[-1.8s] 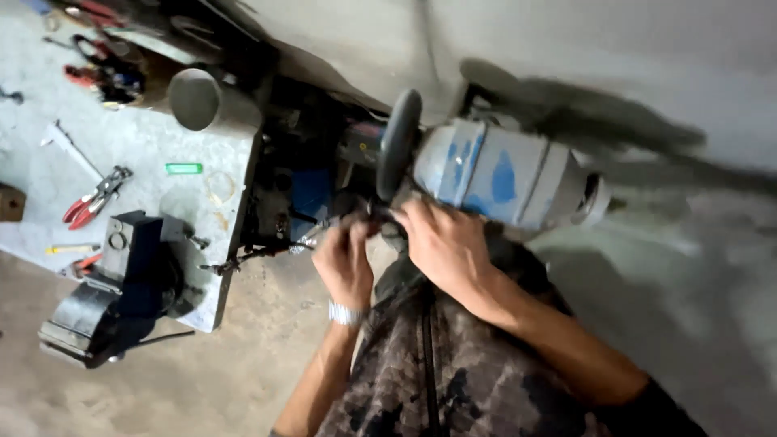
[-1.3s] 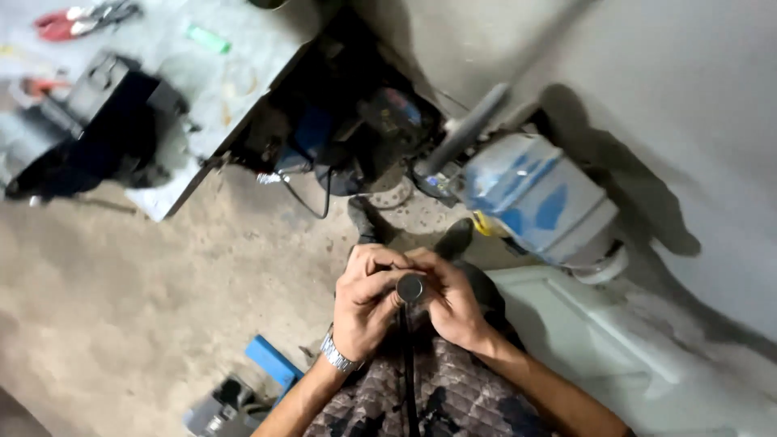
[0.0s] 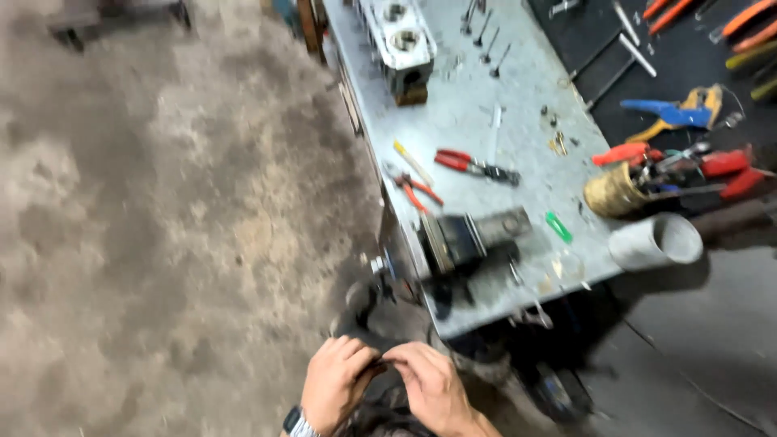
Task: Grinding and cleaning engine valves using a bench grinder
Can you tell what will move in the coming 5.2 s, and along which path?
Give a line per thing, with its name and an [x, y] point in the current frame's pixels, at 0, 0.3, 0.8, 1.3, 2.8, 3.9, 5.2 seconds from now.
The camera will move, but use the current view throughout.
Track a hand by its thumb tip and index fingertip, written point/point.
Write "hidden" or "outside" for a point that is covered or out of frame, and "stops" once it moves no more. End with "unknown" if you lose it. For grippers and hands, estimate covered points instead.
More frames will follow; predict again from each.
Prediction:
dark-headed engine valve: [380, 361] [295, 220] outside outside outside hidden hidden
engine valve with tan-crusted head: [467, 13] [467, 13] [467, 13] [467, 13] [424, 55] [516, 387] outside
left hand: [384, 365]/[374, 361] [290, 244]/[295, 226] [344, 9]/[347, 2] outside [431, 16]/[436, 30] [521, 372]/[524, 378] outside
right hand: [397, 361]/[386, 359] [333, 273]/[319, 258] [360, 161]/[359, 177] [374, 142]/[374, 144] [502, 285]/[514, 306] outside outside

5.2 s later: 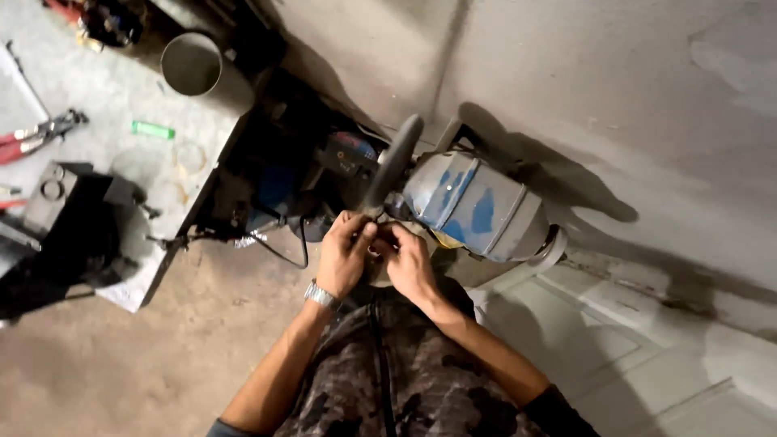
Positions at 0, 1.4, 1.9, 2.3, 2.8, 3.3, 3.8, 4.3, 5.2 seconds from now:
engine valve with tan-crusted head: [375, 231] [379, 210] [381, 219] [376, 214] [375, 211] [369, 210] [366, 235] [369, 247] [370, 199]
left hand: [375, 224]/[372, 227] [381, 220]/[380, 220] [388, 226]/[386, 228] [377, 221]/[375, 234] [379, 221]/[373, 235] [372, 228]/[368, 242] [370, 241]/[373, 241] [377, 239]/[381, 241] [371, 223]/[363, 233]
right hand: [375, 238]/[372, 233] [388, 226]/[378, 235] [381, 242]/[374, 238] [370, 236]/[362, 230] [369, 232]/[365, 233] [367, 251]/[353, 238] [371, 249]/[361, 248] [373, 243]/[359, 247] [366, 240]/[353, 234]

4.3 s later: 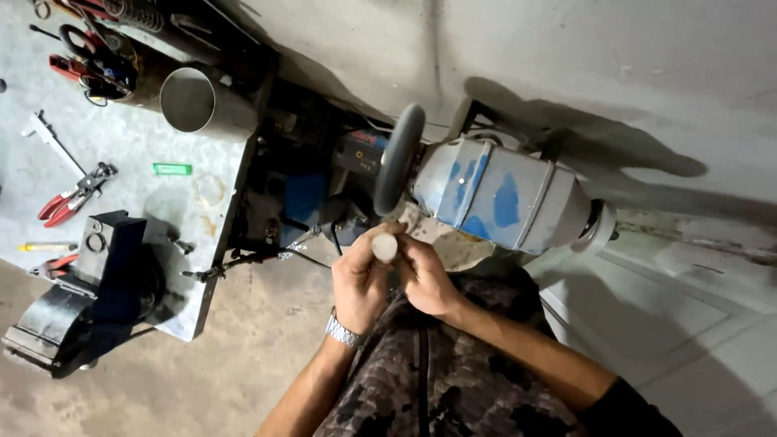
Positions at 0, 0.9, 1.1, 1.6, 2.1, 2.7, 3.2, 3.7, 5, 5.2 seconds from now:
engine valve with tan-crusted head: [385, 248] [383, 194] [382, 209] [387, 195] [381, 225] [382, 260] [379, 223] [383, 223] [376, 246] [383, 235]
left hand: [390, 239]/[395, 240] [387, 221]/[379, 232] [386, 223]/[380, 234] [389, 227]/[379, 238] [383, 228]/[381, 238] [391, 255]/[395, 247] [380, 225]/[376, 242] [380, 231]/[377, 244] [385, 247]/[383, 236] [384, 242]/[386, 247]
right hand: [390, 243]/[377, 249] [387, 236]/[373, 232] [388, 236]/[374, 228] [397, 232]/[379, 241] [384, 251]/[368, 239] [390, 254]/[377, 249] [382, 246]/[372, 246] [391, 251]/[381, 243] [380, 250]/[375, 247] [381, 245]/[374, 256]

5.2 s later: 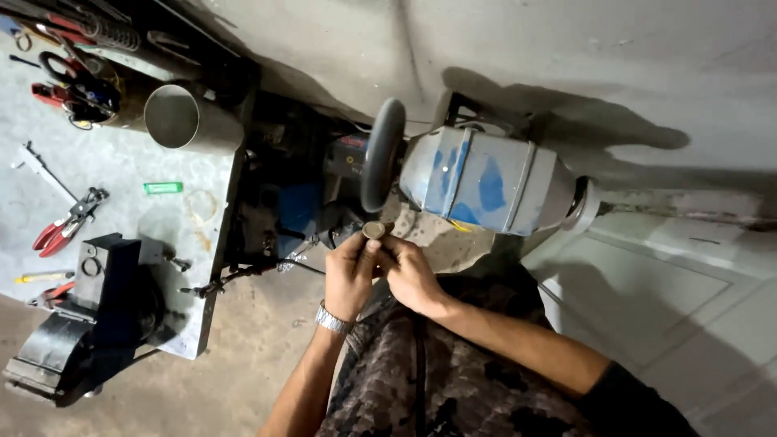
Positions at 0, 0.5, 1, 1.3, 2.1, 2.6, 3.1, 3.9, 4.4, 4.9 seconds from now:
engine valve with tan-crusted head: [374, 231] [367, 221] [368, 222] [371, 222] [376, 228] [374, 210] [373, 204] [377, 247] [374, 221] [379, 218]
left hand: [375, 237]/[378, 242] [367, 228]/[366, 241] [375, 228]/[374, 235] [364, 226]/[364, 238] [387, 234]/[376, 230] [373, 228]/[374, 240] [374, 222]/[371, 236] [385, 239]/[386, 228] [375, 227]/[381, 240] [379, 225]/[380, 232]
right hand: [373, 241]/[367, 254] [377, 251]/[369, 243] [375, 244]/[367, 247] [382, 247]/[380, 229] [377, 237]/[377, 244] [378, 246]/[371, 252] [382, 238]/[372, 237] [391, 241]/[382, 252] [374, 239]/[367, 251] [379, 237]/[371, 245]

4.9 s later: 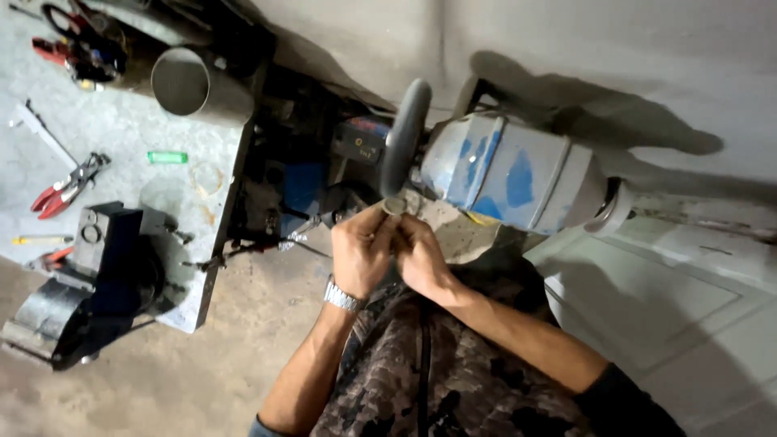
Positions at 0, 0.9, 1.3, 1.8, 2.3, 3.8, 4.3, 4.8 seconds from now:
engine valve with tan-crusted head: [393, 206] [393, 200] [393, 205] [386, 244] [390, 263] [395, 201] [394, 230] [395, 203]
left hand: [395, 214]/[396, 220] [393, 214]/[396, 204] [394, 214]/[396, 204] [393, 243]/[400, 231] [394, 265]/[403, 252] [393, 210]/[399, 203] [396, 229]/[398, 220] [396, 210]/[396, 219]
right hand: [390, 226]/[382, 233] [392, 220]/[382, 234] [388, 220]/[378, 236] [395, 235]/[386, 232] [399, 243]/[393, 244] [388, 223]/[385, 219] [396, 232]/[390, 231] [390, 227]/[386, 222]

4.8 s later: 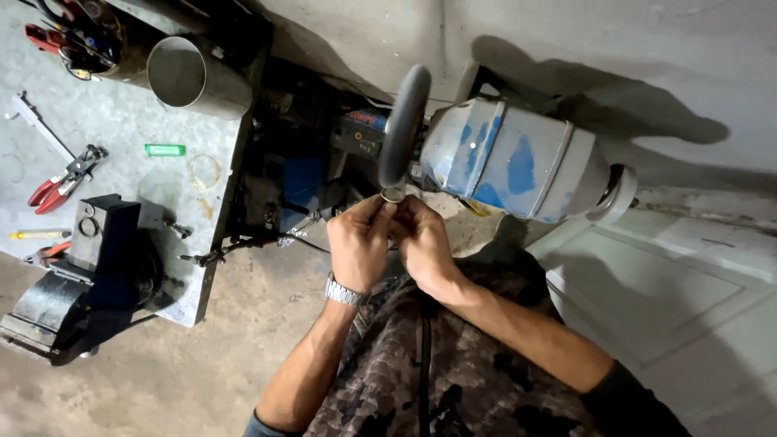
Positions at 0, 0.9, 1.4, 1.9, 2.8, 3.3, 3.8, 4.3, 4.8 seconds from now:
left hand: [393, 202]/[393, 212] [392, 202]/[392, 202] [388, 202]/[389, 196] [388, 200]/[386, 196] [389, 197]/[380, 194] [395, 199]/[380, 198] [397, 198]/[381, 201] [401, 199]/[388, 197] [411, 207]/[396, 204]
right hand: [387, 220]/[383, 215] [390, 218]/[387, 217] [383, 216]/[378, 211] [376, 213]/[369, 210] [376, 211]/[369, 213] [374, 204]/[368, 223] [373, 203]/[367, 229] [380, 205]/[382, 232] [391, 207]/[389, 224]

